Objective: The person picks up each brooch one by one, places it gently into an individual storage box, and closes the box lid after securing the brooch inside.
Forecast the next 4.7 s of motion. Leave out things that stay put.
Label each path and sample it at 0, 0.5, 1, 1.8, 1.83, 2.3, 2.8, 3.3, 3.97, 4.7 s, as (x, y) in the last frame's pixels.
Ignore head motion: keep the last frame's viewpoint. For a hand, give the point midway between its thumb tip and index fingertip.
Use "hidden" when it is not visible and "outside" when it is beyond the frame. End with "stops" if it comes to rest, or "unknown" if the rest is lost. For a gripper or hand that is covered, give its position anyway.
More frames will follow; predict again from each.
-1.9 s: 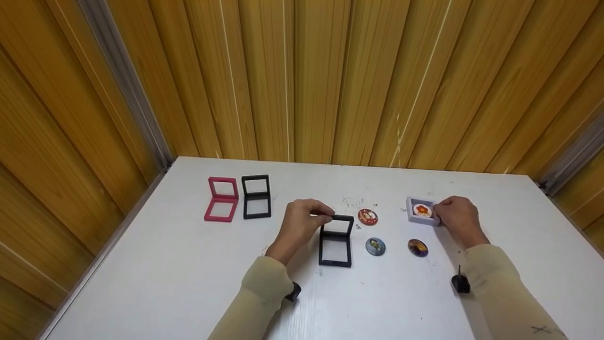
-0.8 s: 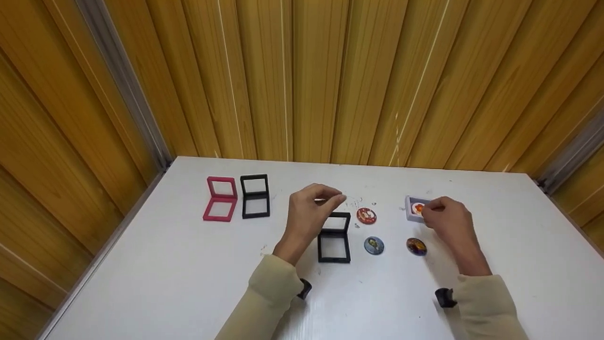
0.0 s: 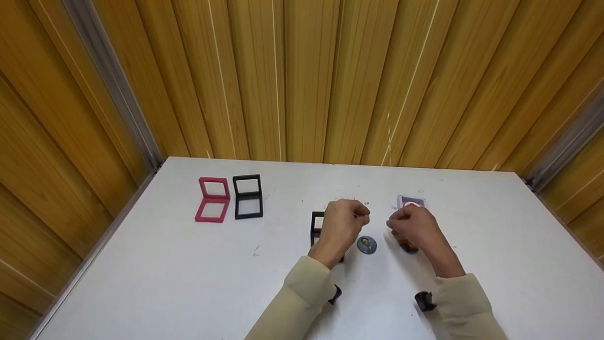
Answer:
left hand: (374, 219) (373, 233) (369, 243) (367, 240) (368, 240) (370, 246) stops
right hand: (395, 227) (389, 233) (386, 238) (382, 240) (382, 240) (381, 241) (378, 242) stops

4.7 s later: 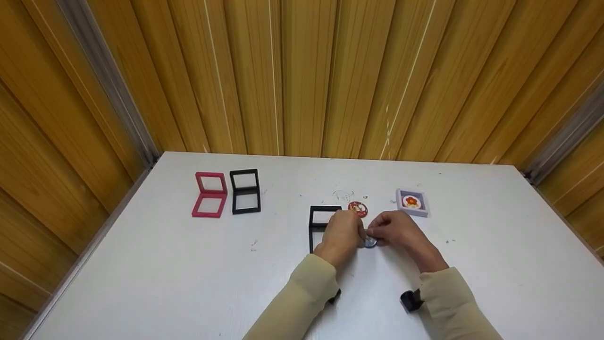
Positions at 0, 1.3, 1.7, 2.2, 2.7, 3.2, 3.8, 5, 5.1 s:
round blue brooch: (368, 240) (361, 235) (355, 234) (346, 235) (336, 235) (332, 236) (328, 239) stops
left hand: (367, 244) (362, 218) (348, 203) (328, 206) (323, 212) stops
right hand: (375, 236) (368, 232) (363, 231) (354, 232) (345, 231) (341, 232) (336, 236) stops

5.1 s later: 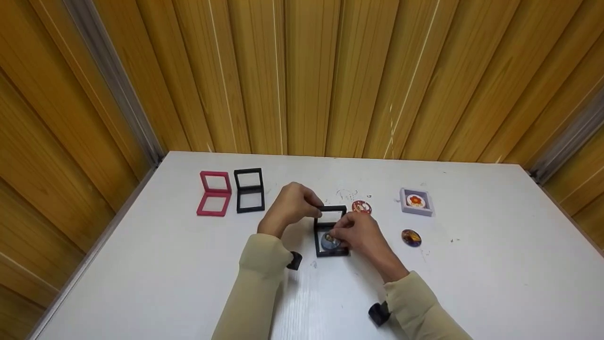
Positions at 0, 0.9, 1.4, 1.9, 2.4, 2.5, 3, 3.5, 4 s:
left hand: (327, 215) (327, 215) (327, 215) (327, 215) (327, 216) (327, 217) (330, 223) (329, 231) (330, 240)
right hand: (339, 235) (341, 236) (348, 234) (352, 238) stops

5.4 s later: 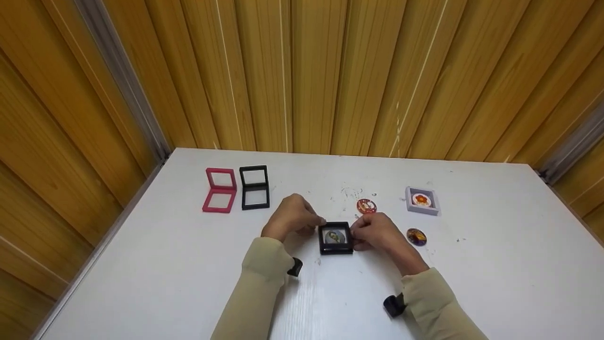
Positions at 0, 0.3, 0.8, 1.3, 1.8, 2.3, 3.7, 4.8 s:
black hinged display box: (336, 238) (336, 238) (336, 238) (336, 238) (337, 238) (336, 238) (337, 238) (332, 223)
round blue brooch: (334, 237) (334, 237) (334, 237) (334, 237) (334, 237) (334, 237) (335, 237) (330, 224)
left hand: (327, 226) (324, 231) (325, 231) (326, 231) (327, 231) (327, 232) (327, 231) (275, 177)
right hand: (358, 238) (358, 238) (357, 237) (357, 234) (354, 235) (355, 235) (354, 238) (352, 222)

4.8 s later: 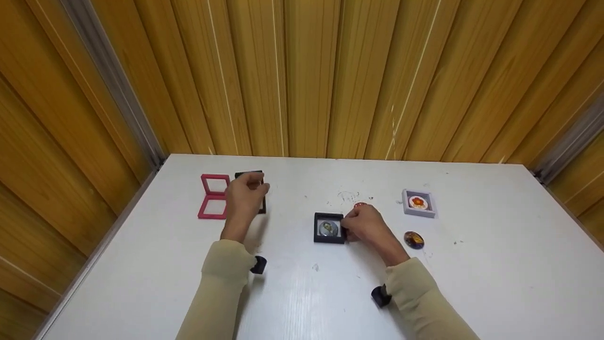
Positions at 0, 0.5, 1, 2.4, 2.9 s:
black hinged display box: (329, 228) (329, 222) (328, 216) (327, 207) (326, 207)
round blue brooch: (327, 229) (328, 222) (327, 216) (325, 207) (325, 207)
black hinged display box: (251, 193) (251, 193) (251, 193) (262, 202) (264, 205)
left hand: (271, 182) (256, 169) (253, 177) (260, 187) (263, 188)
right hand: (349, 227) (349, 222) (348, 216) (346, 207) (349, 208)

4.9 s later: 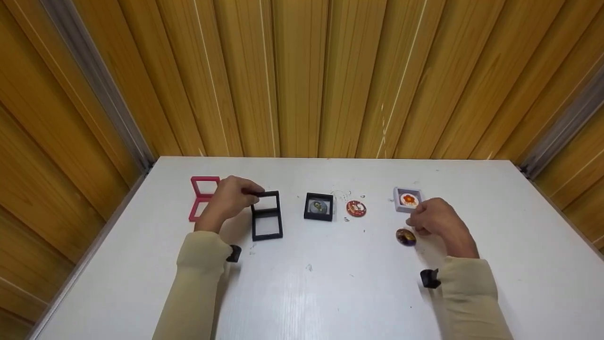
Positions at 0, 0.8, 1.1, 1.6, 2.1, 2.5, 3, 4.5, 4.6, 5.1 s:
black hinged display box: (266, 215) (270, 219) (272, 221) (279, 225) (291, 230) (297, 234) (304, 238) stops
round dark purple and orange brooch: (406, 237) (406, 237) (403, 237) (394, 240) (384, 242) (379, 244) (371, 245) (362, 247) stops
left hand: (265, 198) (270, 202) (273, 203) (280, 207) (291, 211) (298, 214) (306, 218) (337, 206) (343, 210) (362, 229)
right hand: (415, 227) (411, 237) (407, 237) (398, 239) (388, 241) (383, 242) (376, 244) (368, 245) stops

